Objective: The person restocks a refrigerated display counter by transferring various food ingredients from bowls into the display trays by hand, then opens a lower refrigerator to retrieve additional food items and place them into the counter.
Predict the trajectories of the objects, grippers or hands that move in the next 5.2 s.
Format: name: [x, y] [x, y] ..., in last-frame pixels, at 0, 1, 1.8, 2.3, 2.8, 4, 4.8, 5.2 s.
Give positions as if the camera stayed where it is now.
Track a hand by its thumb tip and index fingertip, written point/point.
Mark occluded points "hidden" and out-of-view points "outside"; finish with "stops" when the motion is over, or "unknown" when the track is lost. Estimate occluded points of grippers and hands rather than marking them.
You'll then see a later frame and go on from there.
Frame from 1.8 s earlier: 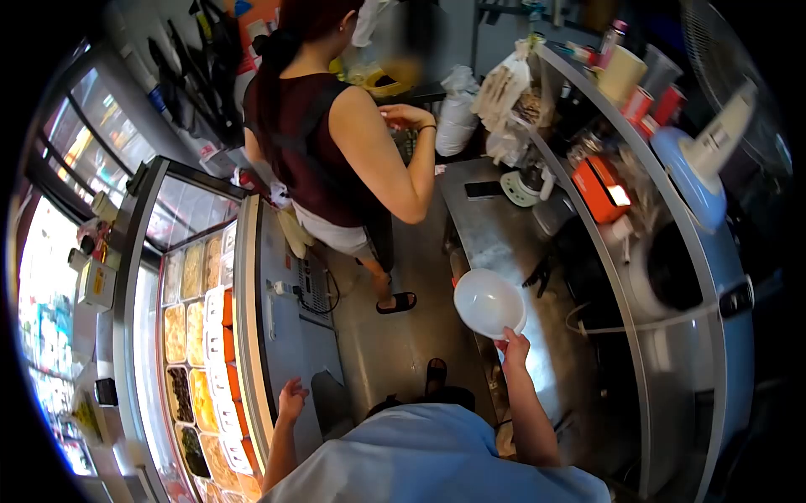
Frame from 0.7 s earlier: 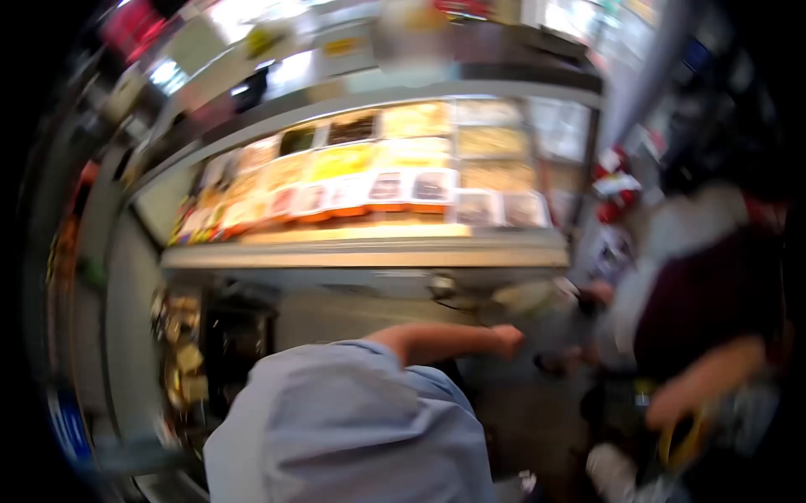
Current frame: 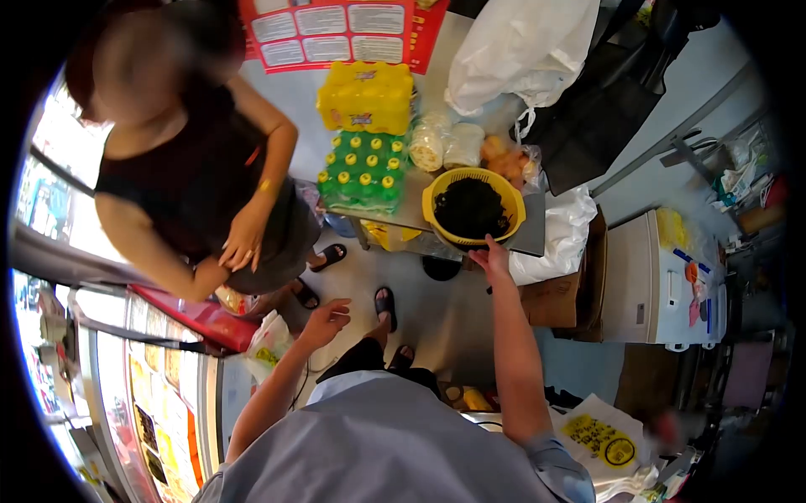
yellow colander of dark seaweed: [474, 207] [520, 164] [449, 217] hidden hidden hidden hidden hidden
large translucent bowl of kelp strips: [469, 240] [440, 221] [282, 325] [201, 446] outside outside outside outside
left hand: [346, 320]/[348, 302] [406, 255]/[400, 241] [303, 383]/[283, 367] [252, 467]/[240, 466] outside outside outside [176, 501]/[175, 499]
right hand: [486, 238]/[482, 244] [551, 241]/[545, 234] [470, 229]/[461, 239] [213, 434]/[183, 405] outside outside outside [141, 498]/[139, 497]

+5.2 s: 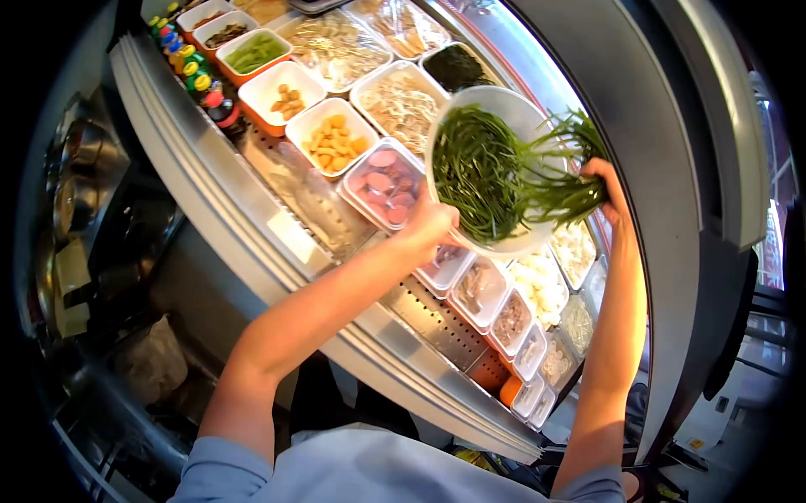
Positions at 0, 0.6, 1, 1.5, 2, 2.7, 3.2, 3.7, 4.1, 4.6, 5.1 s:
large translucent bowl of kelp strips: [496, 171] [407, 84] [336, 41] [309, 45] [312, 47] [311, 53] [312, 55] [314, 57] [317, 61] [312, 60] [311, 57]
handful of green kelp strips: [570, 179] [589, 150] [495, 79] [457, 88] [440, 94] stops
left hand: [453, 220]/[441, 179] [390, 143]/[389, 133] [324, 99]/[333, 92] [308, 97]/[308, 97] stops
right hand: [585, 162]/[587, 155] [608, 131]/[611, 132] [541, 75]/[540, 76] [497, 101]/[501, 103] [516, 112]/[516, 115] [509, 118]/[510, 117] [505, 121]/[508, 117] [524, 105]/[523, 101] [509, 107]/[511, 102] [492, 90]/[492, 85] [492, 104]/[485, 92]

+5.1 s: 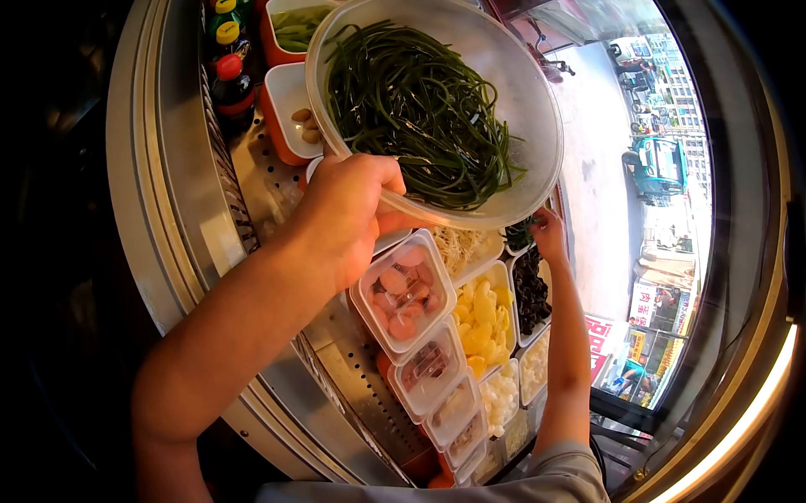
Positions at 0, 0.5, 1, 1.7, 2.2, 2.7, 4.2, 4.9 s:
large translucent bowl of kelp strips: [433, 111] [441, 111] [458, 112] [485, 176] [481, 175] [461, 154] [431, 103] [412, 114]
handful of green kelp strips: hidden hidden hidden hidden hidden [781, 200] [556, 223] [518, 217]
left hand: [398, 173]/[399, 179] [400, 180]/[402, 178] [399, 189]/[403, 174] [418, 231]/[419, 208] [411, 234]/[404, 186] [404, 221]/[403, 204] [388, 186]/[386, 174] [389, 183]/[388, 170]
right hand: [536, 224]/[534, 208] [522, 236]/[528, 229] [516, 158]/[544, 140] [567, 141]/[569, 122] [559, 148]/[552, 132] [685, 164]/[681, 153] [553, 231]/[555, 230] [539, 197]/[547, 196]

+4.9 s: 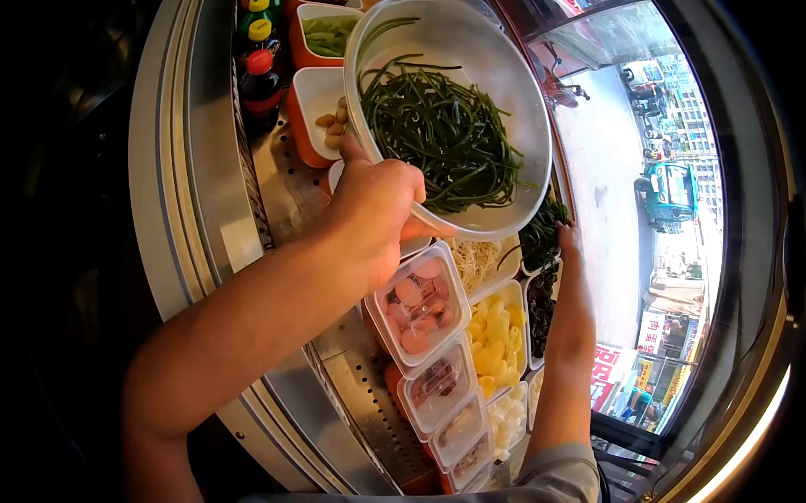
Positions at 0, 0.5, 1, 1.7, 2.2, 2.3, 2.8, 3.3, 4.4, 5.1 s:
large translucent bowl of kelp strips: [447, 116] [450, 117] [457, 113] [457, 118] [458, 117] [458, 120] [459, 122] [462, 118] [455, 126] [476, 119]
left hand: [421, 183]/[419, 171] [421, 180]/[411, 166] [424, 181]/[407, 153] [423, 183]/[420, 171] [421, 182]/[420, 178] [422, 180]/[419, 178] [424, 180]/[425, 180] [425, 183]/[424, 172] [425, 184]/[410, 161] [426, 189]/[433, 175]
right hand: [556, 218]/[563, 217] [563, 227]/[561, 226] [530, 245]/[533, 237] [535, 235]/[538, 237] [559, 268]/[559, 271] [557, 267]/[556, 267] [551, 253]/[553, 255] [564, 244]/[563, 249] [560, 229]/[559, 228] [535, 245]/[537, 244]

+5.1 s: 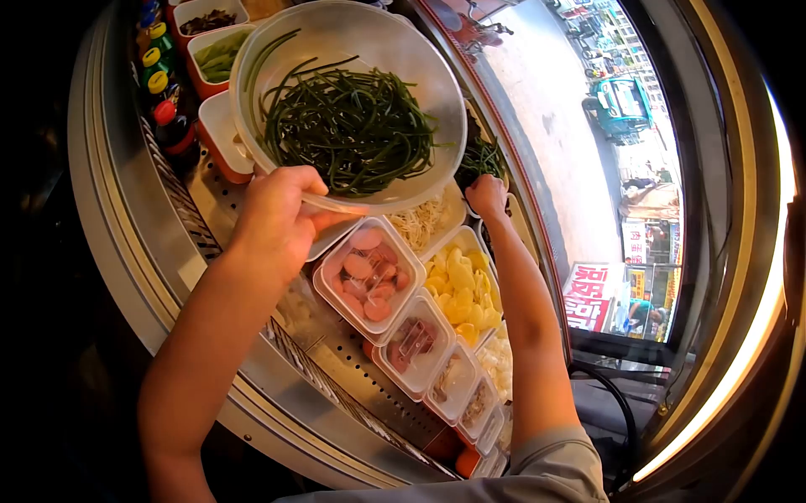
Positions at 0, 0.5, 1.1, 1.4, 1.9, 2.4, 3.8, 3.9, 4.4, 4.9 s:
large translucent bowl of kelp strips: [349, 107] [345, 105] [361, 98] [302, 179] [350, 420] outside outside outside outside outside
left hand: [320, 185]/[327, 169] [315, 184]/[319, 178] [319, 183]/[308, 159] [229, 346]/[242, 310] outside outside outside outside outside outside
right hand: [475, 191]/[477, 188] [479, 157]/[489, 151] [466, 228]/[473, 215] [480, 405]/[487, 388] outside outside outside outside outside outside

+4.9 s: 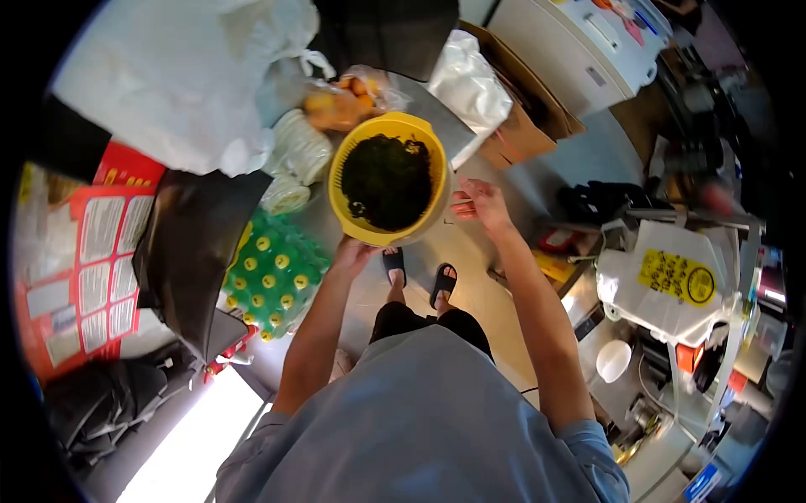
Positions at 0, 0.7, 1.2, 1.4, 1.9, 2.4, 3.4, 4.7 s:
small dark kelp scrap: [448, 223] [448, 223] [448, 221] [445, 224] [456, 260] hidden hidden hidden
left hand: [374, 235]/[378, 224] [423, 273]/[423, 272] [458, 247]/[459, 241] [455, 244]/[456, 238] [434, 267]/[436, 266] [399, 399]/[396, 393] [530, 440]/[528, 437] outside
right hand: [465, 183]/[461, 186] [463, 262]/[464, 264] [448, 224]/[448, 224] [445, 225]/[447, 226] [454, 257]/[456, 259] [413, 351]/[408, 348] [390, 410]/[389, 407] outside

